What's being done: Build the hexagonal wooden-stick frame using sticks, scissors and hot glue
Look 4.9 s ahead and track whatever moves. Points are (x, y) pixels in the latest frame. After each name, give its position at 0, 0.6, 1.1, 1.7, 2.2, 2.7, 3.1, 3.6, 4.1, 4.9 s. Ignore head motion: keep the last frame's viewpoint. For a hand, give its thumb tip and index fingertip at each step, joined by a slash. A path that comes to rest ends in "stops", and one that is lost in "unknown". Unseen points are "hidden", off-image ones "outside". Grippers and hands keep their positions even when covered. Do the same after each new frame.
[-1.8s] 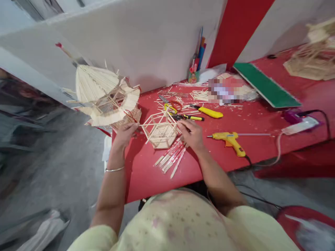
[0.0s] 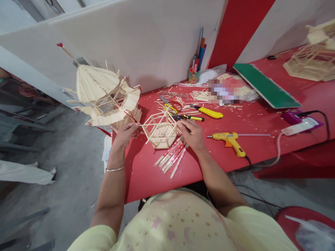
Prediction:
right hand: (180, 125)/(176, 124) (180, 125)/(176, 124) (180, 125)/(176, 124) (180, 125)/(176, 124) (180, 125)/(176, 124) (180, 124)/(176, 122) (180, 125)/(176, 121) (179, 125)/(177, 121) (186, 122)/(180, 117) (191, 136)/(186, 133)

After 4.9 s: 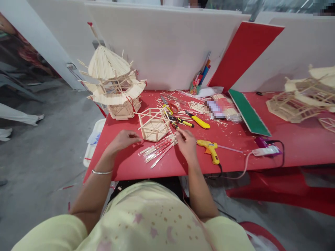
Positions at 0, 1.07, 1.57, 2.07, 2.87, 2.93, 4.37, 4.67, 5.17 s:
right hand: (178, 132)/(175, 129) (161, 134)/(158, 136) (187, 115)/(187, 117) (185, 113)/(185, 113) (143, 132)/(144, 139) (143, 131)/(144, 138) (143, 130)/(143, 137) (143, 130)/(143, 137) (142, 134)/(142, 140)

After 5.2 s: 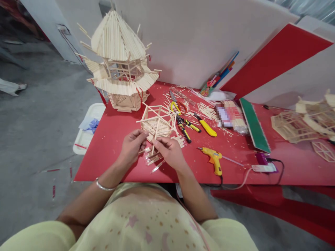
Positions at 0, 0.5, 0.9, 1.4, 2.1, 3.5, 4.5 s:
thin wooden stick: (155, 138) (152, 152) (152, 149) (156, 135) (156, 131) (157, 129) (158, 129)
thin wooden stick: hidden hidden hidden hidden hidden (190, 122) (154, 110)
left hand: (150, 132)/(146, 137) (148, 158)/(145, 164) (155, 151)/(154, 153) (158, 140)/(153, 148) (157, 135)/(157, 141) (159, 131)/(155, 132) (160, 137)/(158, 139)
right hand: (153, 140)/(150, 146) (165, 149)/(160, 148) (165, 151)/(163, 155) (150, 151)/(148, 156) (150, 143)/(148, 153) (187, 123)/(190, 120) (157, 110)/(165, 119)

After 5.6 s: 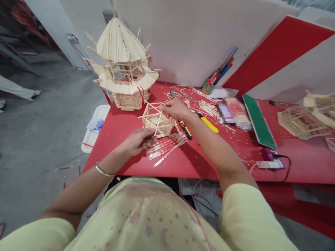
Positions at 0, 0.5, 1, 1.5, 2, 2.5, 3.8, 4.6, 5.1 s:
thin wooden stick: (158, 124) (158, 123) (157, 124) (157, 125) (158, 125) (161, 129) (174, 127) (179, 138) (175, 139)
black and yellow cutting pliers: (184, 125) (184, 125) (184, 125) (184, 125) (184, 125) (184, 125) (183, 122) (191, 164) (178, 172)
left hand: (157, 131)/(158, 134) (157, 132)/(159, 133) (157, 132)/(159, 133) (157, 131)/(159, 133) (158, 132)/(159, 134) (163, 137)/(162, 140) (180, 133)/(177, 135) (183, 139)/(181, 141) (179, 141)/(176, 141)
right hand: (157, 107)/(167, 116) (160, 107)/(158, 105) (160, 112)/(158, 112) (160, 112)/(159, 113) (161, 112)/(159, 113) (162, 113)/(160, 113) (183, 132)/(189, 120) (190, 182)/(183, 161) (183, 193)/(165, 177)

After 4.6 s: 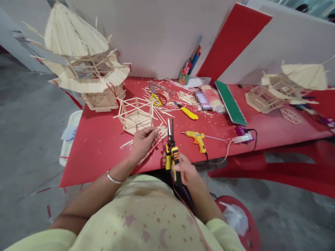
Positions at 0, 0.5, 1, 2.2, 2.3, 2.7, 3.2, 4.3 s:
black and yellow cutting pliers: (172, 151) (160, 160) (168, 148) (167, 146) (168, 144) (166, 146) (164, 143) (172, 108)
left hand: (161, 129)/(160, 132) (156, 131)/(155, 132) (153, 129)/(152, 131) (160, 134)/(160, 141) (163, 136)/(158, 143) (161, 136)/(156, 143) (155, 134)/(157, 140) (162, 135)/(162, 136)
right hand: (173, 168)/(165, 150) (166, 178)/(148, 168) (162, 167)/(162, 145) (167, 161)/(164, 142) (168, 161)/(164, 142) (168, 159)/(164, 145) (165, 158)/(162, 143) (172, 114)/(176, 111)

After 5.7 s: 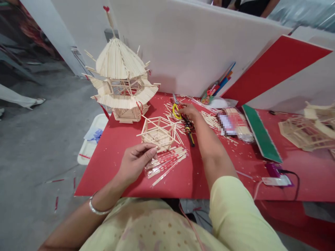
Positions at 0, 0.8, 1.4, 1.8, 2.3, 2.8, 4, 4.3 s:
thin wooden stick: (154, 148) (163, 155) (163, 169) (154, 173) (148, 159) (156, 147) stops
scissors with yellow and red handles: (177, 108) (200, 168) (183, 182) (177, 184) (187, 134) (184, 130) stops
left hand: (157, 149)/(157, 152) (167, 155)/(166, 155) (166, 170)/(171, 172) (161, 174)/(159, 174) (153, 155)/(150, 161) (157, 146)/(154, 155) (157, 143)/(155, 150) (156, 146)/(155, 151)
right hand: (178, 111)/(180, 105) (185, 170)/(186, 146) (173, 188)/(174, 164) (172, 187)/(173, 168) (185, 133)/(190, 131) (164, 152)/(160, 148) (158, 143)/(154, 135) (160, 144)/(155, 135)

